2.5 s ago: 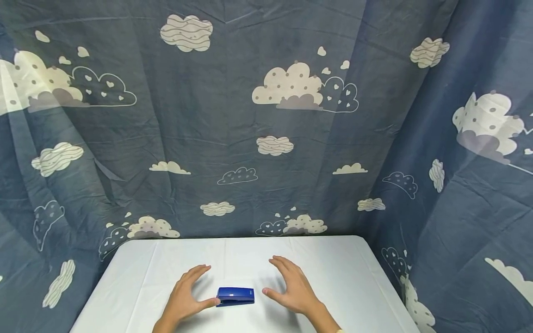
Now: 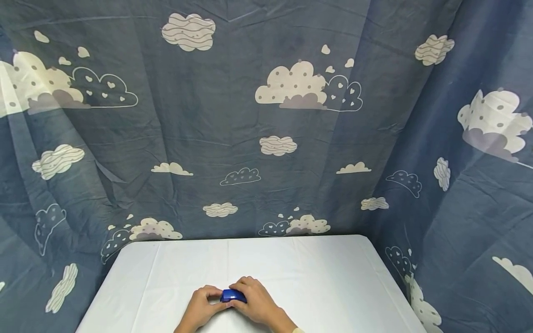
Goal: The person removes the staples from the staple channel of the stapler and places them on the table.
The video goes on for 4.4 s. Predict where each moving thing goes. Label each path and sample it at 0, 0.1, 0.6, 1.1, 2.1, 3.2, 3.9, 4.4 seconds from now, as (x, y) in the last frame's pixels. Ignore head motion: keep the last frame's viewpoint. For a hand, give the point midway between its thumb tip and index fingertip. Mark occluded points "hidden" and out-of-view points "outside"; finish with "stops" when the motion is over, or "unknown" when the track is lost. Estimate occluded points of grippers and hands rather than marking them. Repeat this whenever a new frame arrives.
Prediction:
blue stapler: (234, 297) (234, 297) (238, 296) (242, 297) (248, 299) stops
right hand: (237, 292) (238, 291) (242, 287) (250, 283) (271, 281) (286, 286) (287, 277) (266, 276)

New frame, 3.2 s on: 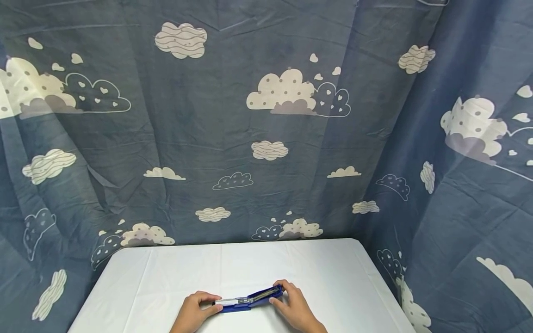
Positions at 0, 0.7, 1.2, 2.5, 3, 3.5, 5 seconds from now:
right hand: (279, 289) (279, 280) (258, 279) (242, 302) (245, 301) (245, 301) (243, 296)

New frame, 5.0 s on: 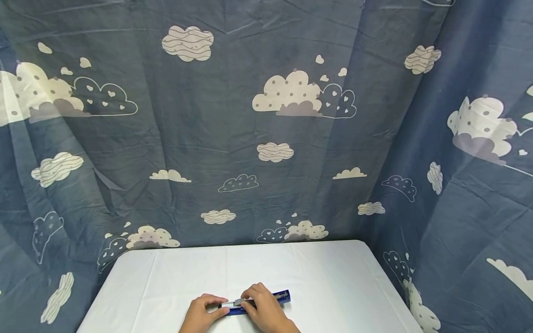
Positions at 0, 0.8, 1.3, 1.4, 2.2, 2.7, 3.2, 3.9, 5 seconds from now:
silver staple strip: (238, 302) (255, 291) (269, 287) (272, 286) (298, 284) (305, 288) (307, 295) (306, 298) (307, 300)
right hand: (250, 299) (265, 288) (279, 284) (282, 283) (307, 281) (314, 286) (313, 291) (313, 295) (315, 297)

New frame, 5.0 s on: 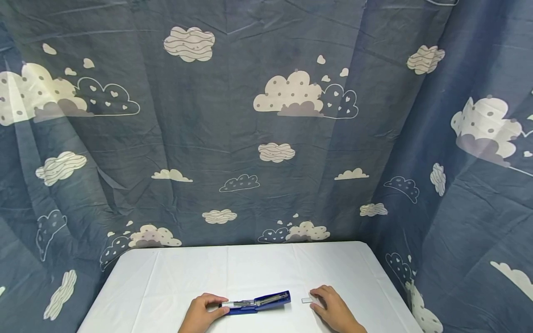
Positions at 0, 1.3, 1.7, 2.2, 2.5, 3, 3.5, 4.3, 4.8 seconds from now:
blue stapler: (249, 306) (249, 306) (248, 306) (248, 306) (248, 306) (242, 310) (237, 311) (234, 311) (240, 307)
right hand: (316, 298) (299, 278) (282, 278) (266, 283) (258, 286) (248, 297) (245, 304) (242, 307) (238, 303)

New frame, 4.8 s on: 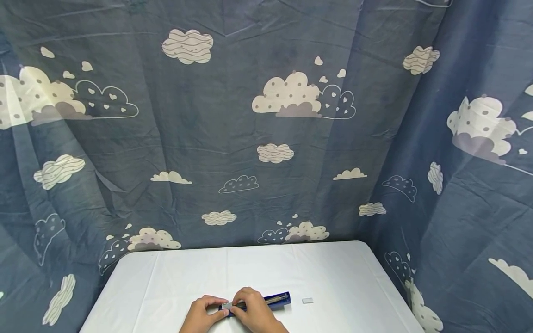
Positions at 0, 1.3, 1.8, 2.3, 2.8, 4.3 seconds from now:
silver staple strip: (227, 306) (231, 303) (238, 298) (250, 294) (263, 289) (313, 285)
right hand: (239, 305) (241, 299) (247, 295) (259, 290) (273, 285) (322, 282)

